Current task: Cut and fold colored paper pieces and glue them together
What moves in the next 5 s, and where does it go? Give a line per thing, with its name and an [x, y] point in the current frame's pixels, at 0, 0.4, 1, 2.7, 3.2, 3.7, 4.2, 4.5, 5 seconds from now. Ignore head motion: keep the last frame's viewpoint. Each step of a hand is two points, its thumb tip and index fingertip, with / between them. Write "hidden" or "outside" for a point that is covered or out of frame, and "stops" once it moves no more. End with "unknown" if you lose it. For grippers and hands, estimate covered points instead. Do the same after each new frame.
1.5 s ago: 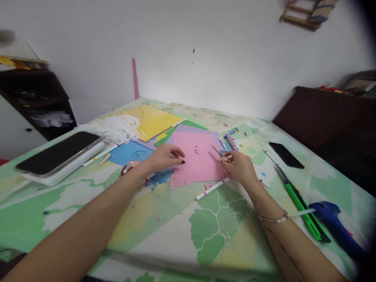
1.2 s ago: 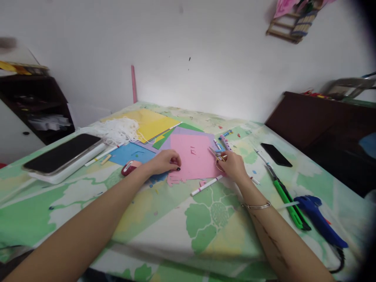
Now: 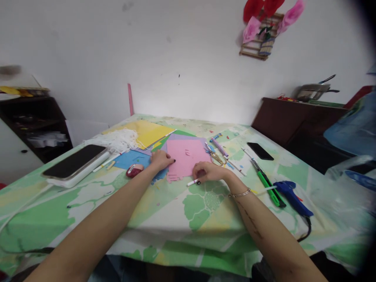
pink paper sheet: [187, 157] [187, 157] [189, 157] hidden [186, 157] [194, 163] [186, 155] stops
white marker with purple band: [197, 181] hidden hidden hidden [213, 149] [218, 155] [207, 158] [200, 157] [196, 163]
left hand: [175, 160]/[170, 160] [176, 161]/[169, 152] [180, 154]/[175, 153] unknown
right hand: [198, 182]/[195, 180] [205, 160]/[208, 160] [205, 162]/[211, 160] [221, 155]/[221, 154] [213, 145]/[209, 145] [213, 144]/[216, 152] [207, 144]/[204, 156] [198, 156]/[200, 157] [189, 168]/[189, 167]

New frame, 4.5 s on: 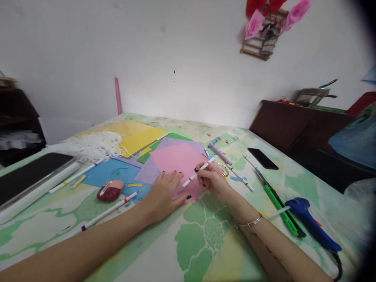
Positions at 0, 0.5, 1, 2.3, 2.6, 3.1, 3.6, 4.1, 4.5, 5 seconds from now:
white marker with purple band: [199, 172] [194, 180] [195, 177] [202, 173] [201, 172] [202, 179] [201, 187] stops
left hand: [189, 195]/[187, 178] [185, 190]/[184, 198] [185, 190]/[176, 203] [192, 215]/[194, 204] [190, 221]/[190, 221] [188, 231]/[189, 224] [187, 241]/[190, 234] [186, 240]/[194, 236] [186, 242]/[191, 235] [188, 245]/[189, 234]
right hand: [195, 170]/[198, 171] [185, 189]/[184, 185] [186, 186]/[185, 184] [189, 172]/[186, 172] [189, 172]/[186, 173] [186, 183]/[185, 181] [183, 190]/[193, 191] [187, 190]/[198, 192] [186, 191]/[197, 193] [184, 193]/[195, 195]

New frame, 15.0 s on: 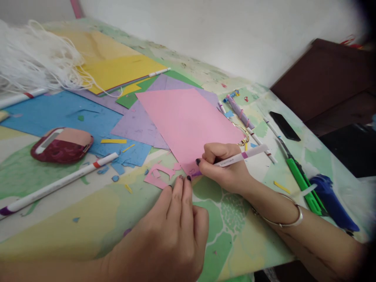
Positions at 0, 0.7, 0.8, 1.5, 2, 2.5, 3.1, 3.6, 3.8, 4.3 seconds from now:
white marker with purple band: [230, 161] [231, 158] stops

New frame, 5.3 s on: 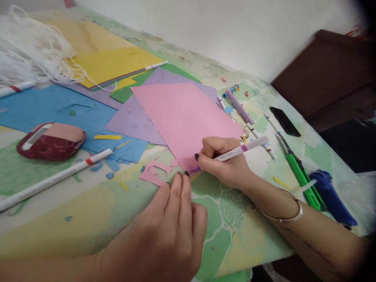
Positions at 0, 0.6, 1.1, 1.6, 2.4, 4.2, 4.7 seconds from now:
white marker with purple band: [230, 154] [230, 154] [231, 153] [237, 146] [237, 144] [126, 84] [122, 95]
left hand: [194, 222]/[192, 204] [194, 223]/[191, 205] [194, 224]/[191, 206] [200, 217]/[194, 207] [175, 130]/[177, 134] [127, 105]/[118, 104] [166, 125]/[147, 128]
right hand: [199, 157]/[220, 161] [199, 158]/[221, 162] [200, 156]/[221, 160] [200, 139]/[216, 151] [217, 138]/[215, 136] unknown

